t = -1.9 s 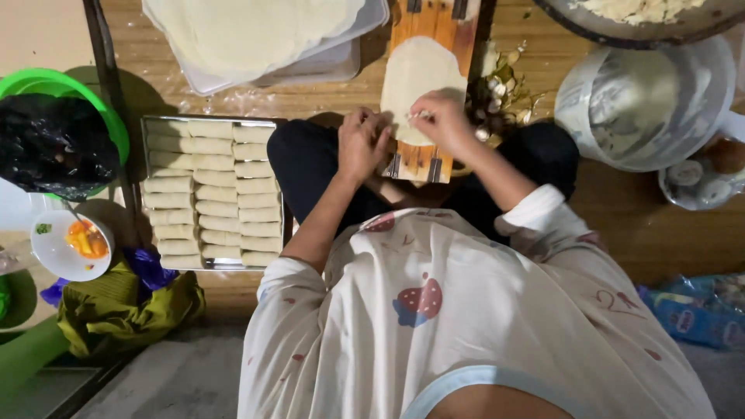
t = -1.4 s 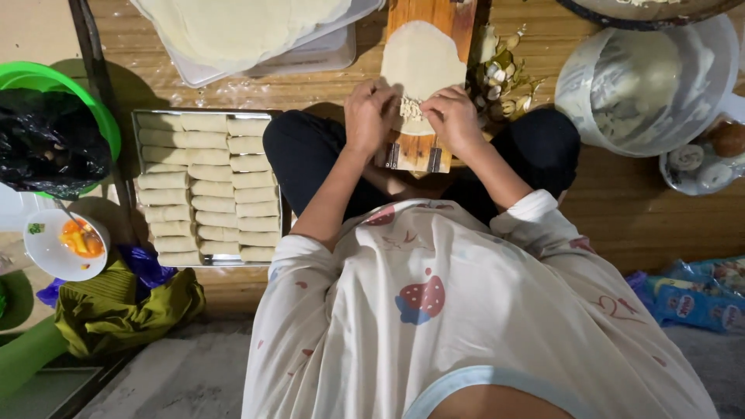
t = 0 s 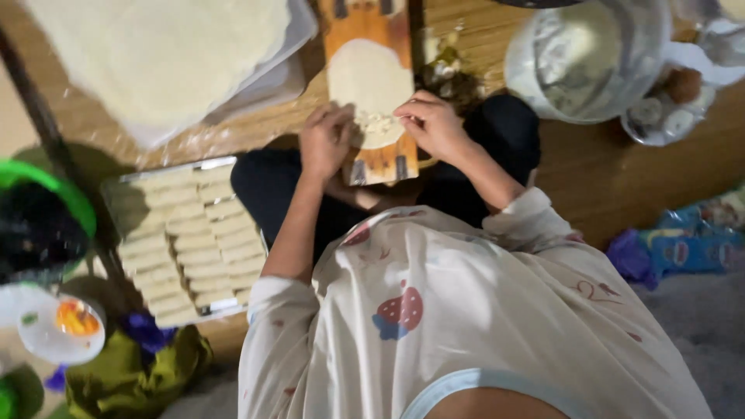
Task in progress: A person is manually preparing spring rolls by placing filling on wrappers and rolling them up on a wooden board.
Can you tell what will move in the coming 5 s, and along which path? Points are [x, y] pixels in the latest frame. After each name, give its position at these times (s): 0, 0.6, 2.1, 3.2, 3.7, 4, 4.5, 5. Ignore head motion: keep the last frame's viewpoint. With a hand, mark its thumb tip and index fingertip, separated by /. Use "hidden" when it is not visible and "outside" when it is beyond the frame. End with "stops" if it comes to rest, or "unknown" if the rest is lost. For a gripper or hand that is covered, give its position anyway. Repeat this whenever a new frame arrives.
spring roll wrapper: [371, 93] [371, 93] [371, 93] [371, 93] [371, 93] [371, 93] [371, 93] [366, 74]
metal spoon: hidden hidden [609, 19] [576, 42] [468, 71] [391, 103] [372, 100] [390, 102]
left hand: [350, 125]/[353, 116] [348, 134]/[349, 124] [351, 136]/[352, 127] [350, 134]/[352, 129] [346, 132]/[347, 127] [348, 135]/[349, 129] [362, 134]/[364, 133] [366, 130]/[368, 131]
right hand: [405, 125]/[396, 118] [564, 84]/[562, 86] [613, 46]/[618, 32] [579, 71]/[582, 56] [500, 94]/[491, 79] [414, 125]/[410, 110] [406, 119]/[403, 114] [415, 129]/[412, 121]

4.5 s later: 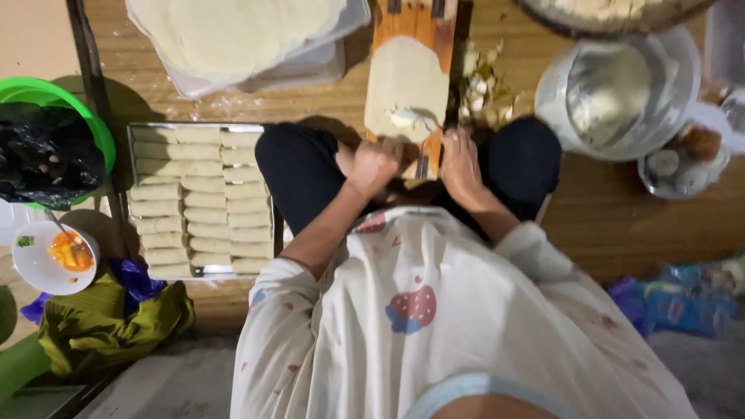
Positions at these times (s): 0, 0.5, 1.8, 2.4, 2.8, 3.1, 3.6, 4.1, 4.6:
hinged wooden board: [410, 81] [410, 81] [410, 81] [410, 81] [410, 81] [410, 81] [410, 81] [421, 93] [416, 91]
metal spoon: [419, 118] [432, 122] [601, 138] stops
left hand: [395, 146]/[397, 146] [401, 144]/[403, 145] [405, 143]/[399, 135] [388, 126]/[384, 126] [392, 115]/[385, 115] [392, 115]/[393, 110] [432, 133]/[436, 128] [437, 131]/[437, 131] [424, 131]/[424, 121]
right hand: [444, 141]/[441, 136] [448, 151]/[447, 144] [418, 155]/[429, 134] [432, 123]/[437, 126] [432, 121]/[439, 121] [431, 121]/[437, 120] [440, 113]/[444, 109] [437, 166]/[450, 150] [418, 166]/[446, 147]

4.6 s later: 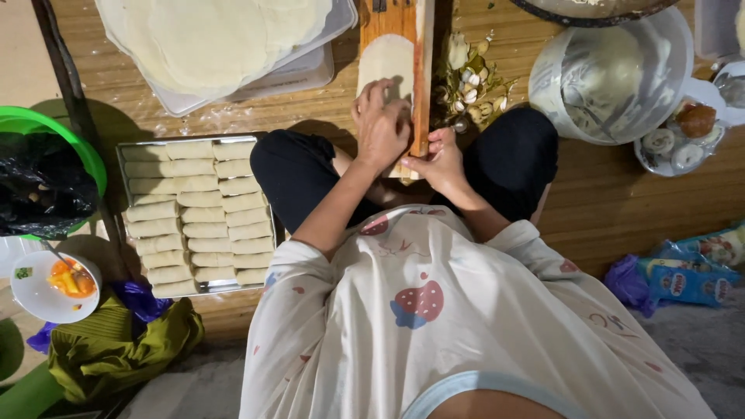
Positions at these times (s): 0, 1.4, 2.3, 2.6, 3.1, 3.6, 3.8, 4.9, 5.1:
spring roll wrapper: [388, 72] [397, 77] [394, 80] [387, 85] [380, 85] [382, 91] [380, 92] [389, 91] [390, 90]
left hand: [406, 121]/[406, 111] [398, 102]/[396, 100] [396, 91]/[389, 97] [349, 106]/[340, 95] [358, 118]/[353, 120] [384, 134]/[378, 124] [383, 133]/[379, 124] [399, 137]/[387, 111] [388, 138]/[377, 118]
right hand: [405, 157]/[431, 136] [433, 145]/[445, 126] [430, 59]/[430, 55] [398, 104]/[397, 100] [365, 126]/[367, 126] [373, 80]/[377, 54] [377, 78]/[380, 54] [404, 139]/[408, 122] [403, 139]/[408, 124]

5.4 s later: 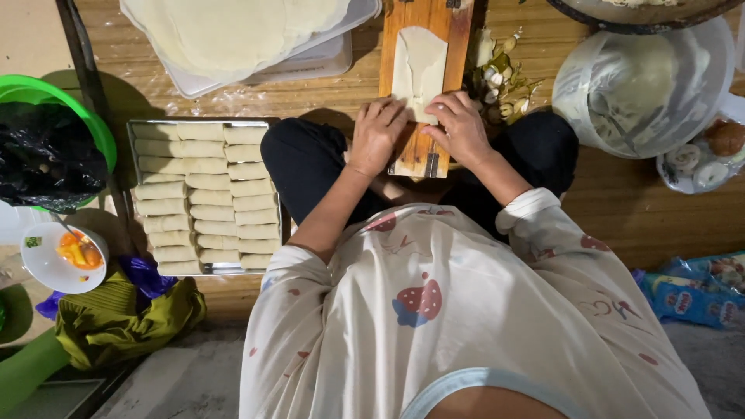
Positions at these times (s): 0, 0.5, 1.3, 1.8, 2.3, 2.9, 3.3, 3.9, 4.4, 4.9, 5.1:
spring roll wrapper: [419, 79] [424, 79] [426, 71] [428, 65] [430, 51] [434, 35] [434, 12] [428, 94] [416, 127] [334, 147] [244, 181]
left hand: [409, 120]/[409, 114] [405, 104]/[406, 100] [405, 96]/[414, 81] [406, 70]/[426, 40] [415, 49]/[415, 40] [412, 47]/[422, 19] [410, 15]/outside [413, 83]/[410, 89] [398, 150]/[397, 102] [349, 147]/[335, 122] [260, 174]/[247, 160]
right hand: [419, 127]/[426, 111] [441, 108]/[434, 105] [441, 99]/[432, 79] [447, 63]/[438, 54] [446, 58]/[443, 51] [444, 54]/[438, 29] [451, 8]/[446, 4] [445, 95]/[433, 87] [420, 145]/[418, 115] [357, 154]/[350, 127] [283, 184]/[267, 159]

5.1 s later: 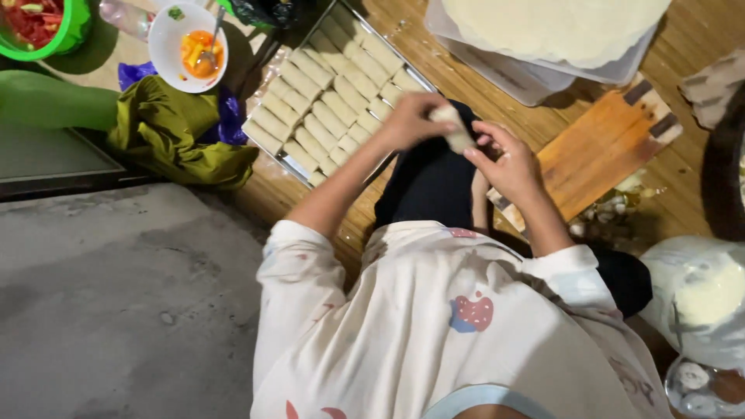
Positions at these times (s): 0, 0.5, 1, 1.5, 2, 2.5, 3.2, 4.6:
spring roll wrapper: [453, 129] [347, 62] [330, 65] [323, 56] stops
spring roll wrapper: hidden hidden hidden hidden outside outside outside [628, 251]
left hand: [454, 133]/[448, 113] [338, 47]/[331, 48] [318, 45]/[316, 40] [349, 51]/[329, 48] outside outside [553, 3]/outside [614, 197]/[598, 210]
right hand: [464, 156]/[473, 127] [505, 171]/[508, 156] [499, 172]/[502, 157] [503, 165]/[502, 149] outside outside outside [662, 251]/[660, 249]

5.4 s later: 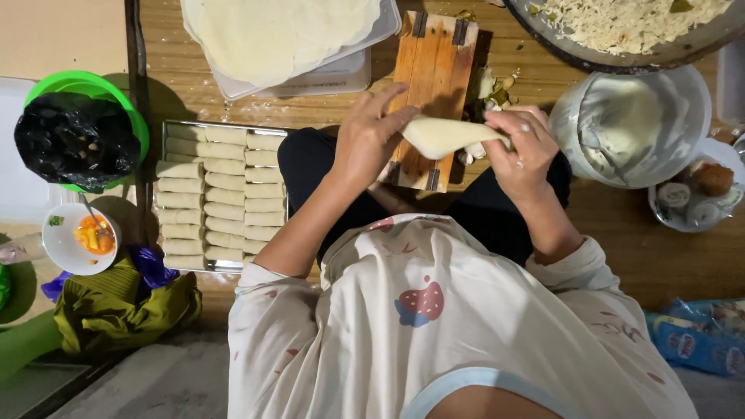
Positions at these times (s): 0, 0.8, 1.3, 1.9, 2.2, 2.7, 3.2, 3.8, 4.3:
spring roll wrapper: [448, 135] [430, 75] [422, 84] [422, 106] [434, 108] [451, 148] [435, 135] [452, 51] [428, 82]
left hand: [407, 119]/[417, 110] [399, 106]/[415, 89] [409, 125]/[407, 100] [381, 90]/[382, 100] [421, 105]/[422, 104] [450, 78]/[459, 110] [421, 151]/[427, 130] [417, 36]/[420, 32] [398, 112]/[407, 96]
right hand: [472, 124]/[484, 111] [462, 102]/[456, 93] [423, 125]/[430, 103] [432, 131]/[425, 127] [428, 89]/[428, 91] [491, 82]/[459, 133] [451, 164]/[462, 151] [488, 46]/[486, 37] [457, 116]/[451, 104]

